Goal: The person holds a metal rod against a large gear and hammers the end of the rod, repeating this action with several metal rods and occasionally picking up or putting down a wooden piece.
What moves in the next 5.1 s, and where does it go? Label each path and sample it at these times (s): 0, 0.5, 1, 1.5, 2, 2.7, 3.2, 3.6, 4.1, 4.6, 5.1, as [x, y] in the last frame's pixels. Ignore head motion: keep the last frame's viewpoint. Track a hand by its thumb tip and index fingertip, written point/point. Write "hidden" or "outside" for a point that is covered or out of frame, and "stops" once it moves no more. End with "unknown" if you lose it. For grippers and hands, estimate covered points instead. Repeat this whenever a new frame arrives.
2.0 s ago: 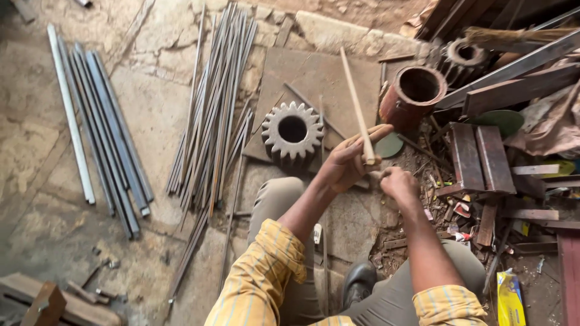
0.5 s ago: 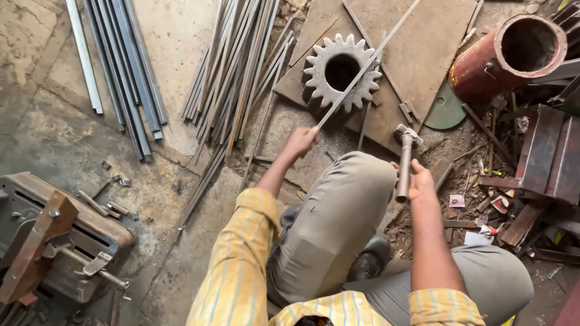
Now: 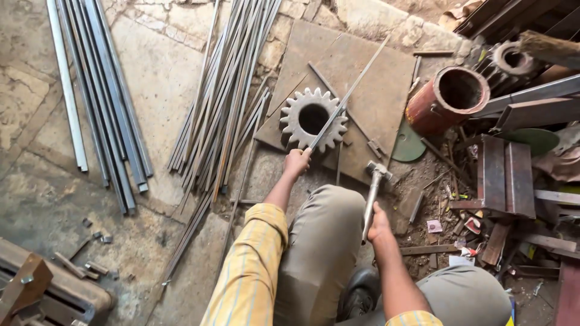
metal hammer: [372, 197] [377, 179] [356, 131] [355, 120] [361, 107] [357, 101] [366, 142] [375, 160] [371, 161] [371, 159] [360, 154]
thin square metal rod: [348, 95] [349, 93] [342, 103] [312, 135] [293, 156] [289, 173] [255, 149] outside [266, 30] [373, 150] [394, 126]
left hand: [310, 148]/[308, 161] [307, 147]/[304, 160] [299, 155]/[296, 169] [268, 191]/[265, 203] [246, 224]/[243, 239] [243, 241]/[240, 256] [242, 201]/[246, 213] [74, 30]/[113, 25] [282, 28]/[285, 26] [367, 184]/[364, 152] [408, 170]/[423, 192]
right hand: [374, 196]/[357, 197] [379, 194]/[366, 201] [359, 160]/[362, 155] [365, 153]/[359, 153] [367, 138]/[361, 147] [363, 131]/[358, 137] [371, 163]/[369, 172] [375, 172]/[372, 181] [371, 176]/[370, 183] [370, 174]/[370, 182] [370, 183]/[372, 190]

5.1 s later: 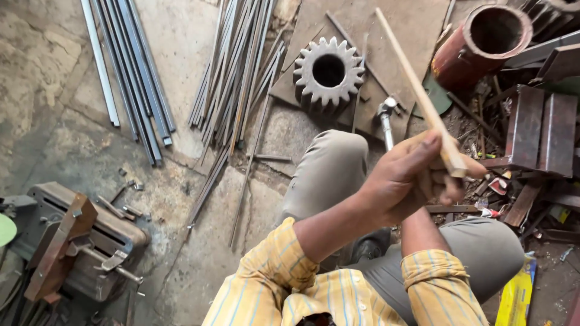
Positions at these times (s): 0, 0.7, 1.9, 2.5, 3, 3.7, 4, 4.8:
metal hammer: [388, 131] [397, 145] [445, 65] [390, 62] [445, 26] [416, 34] [382, 86] [402, 135]
thin square metal rod: [417, 89] [347, 92] [356, 85] [316, 112] [314, 127] [312, 122] [306, 122] outside
left hand: [429, 135]/[444, 158] [329, 126]/[328, 131] [315, 129]/[310, 137] [273, 161]/[271, 168] [270, 177]/[268, 186] [270, 173]/[263, 191] [266, 169]/[259, 189] outside
right hand: [396, 162]/[398, 169] [399, 164]/[394, 170] [421, 113]/[414, 101] [389, 103]/[384, 110] [434, 65]/[423, 65] [410, 82]/[403, 89] [384, 111]/[382, 118] [400, 152]/[400, 160]

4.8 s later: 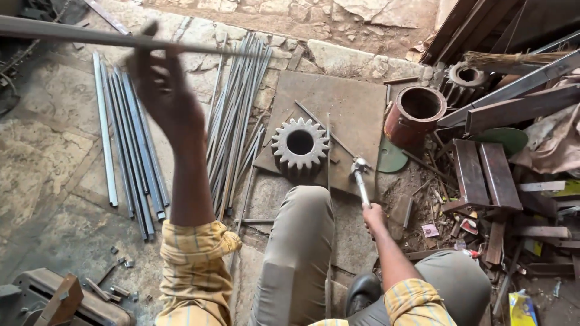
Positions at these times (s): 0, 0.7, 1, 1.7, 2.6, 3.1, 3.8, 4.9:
metal hammer: [362, 187] [363, 186] [365, 198] [368, 206] [368, 197] [350, 131] [364, 184] [366, 182]
thin square metal rod: [136, 42] [338, 108] [341, 112] [341, 96] [315, 124] [309, 143] [307, 158] [245, 181]
left hand: [166, 52]/[162, 39] [339, 150]/[342, 139] [347, 149]/[362, 147] [349, 114]/[368, 122] [297, 181]/[296, 187] [275, 227]/[273, 227] [273, 238]/[269, 239] [240, 215]/[233, 224]
right hand: [363, 202]/[365, 210] [364, 202]/[365, 211] [364, 206]/[365, 214] [366, 208]/[367, 214] [372, 204]/[369, 219] [350, 163]/[348, 168] [359, 202]/[369, 206] [375, 184]/[379, 184]

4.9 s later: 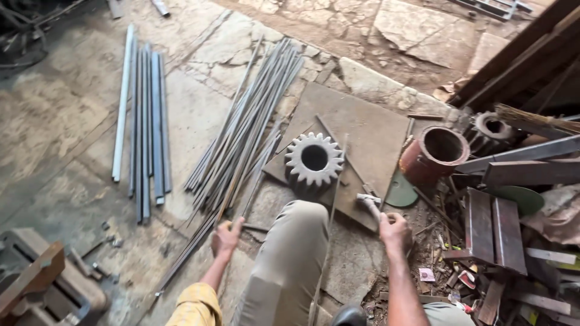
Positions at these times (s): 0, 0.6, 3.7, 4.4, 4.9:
left hand: [242, 219]/[233, 227] [231, 129]/[213, 118] unknown

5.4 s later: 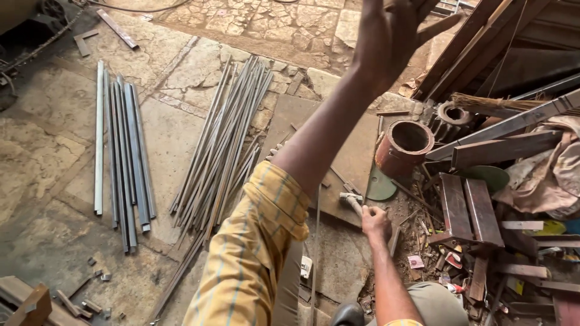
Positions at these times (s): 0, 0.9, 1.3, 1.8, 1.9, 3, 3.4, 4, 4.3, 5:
left hand: outside [348, 218]/[346, 206] [349, 217]/[344, 204] [347, 218]/[342, 206] [348, 218]/[342, 206] [355, 190]/[346, 176] [355, 211]/[352, 194] stops

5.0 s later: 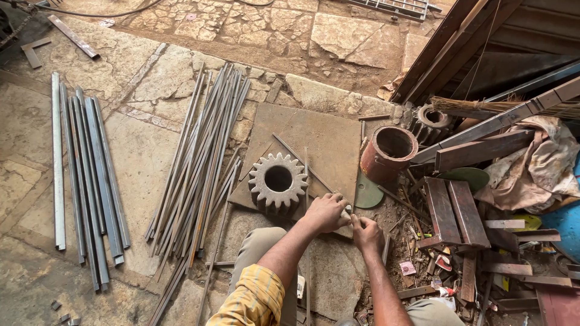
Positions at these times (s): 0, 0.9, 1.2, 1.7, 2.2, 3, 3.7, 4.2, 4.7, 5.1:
metal hammer: [349, 216] [334, 207] [326, 207] [327, 211] [328, 213] [330, 228] stops
thin square metal rod: [308, 246] [308, 246] [308, 246] [308, 246] [308, 246] [308, 246] [303, 231] [302, 226] [303, 215] [307, 192]
left hand: [349, 224]/[345, 202] outside outside/[7, 160] [205, 292]/[193, 283] [198, 303]/[193, 296] [289, 139]/[280, 129] [316, 144]/[304, 137] [301, 138]/[284, 133] [304, 137]/[291, 133] [298, 137]/[286, 134]
right hand: [356, 216]/[356, 228] [342, 201]/[344, 208] [332, 201]/[339, 210] [336, 208]/[340, 214] [335, 209]/[338, 216] [313, 274]/[322, 272] [301, 279]/[308, 283] [303, 272]/[311, 272] [311, 252]/[304, 266] [318, 245]/[309, 258]

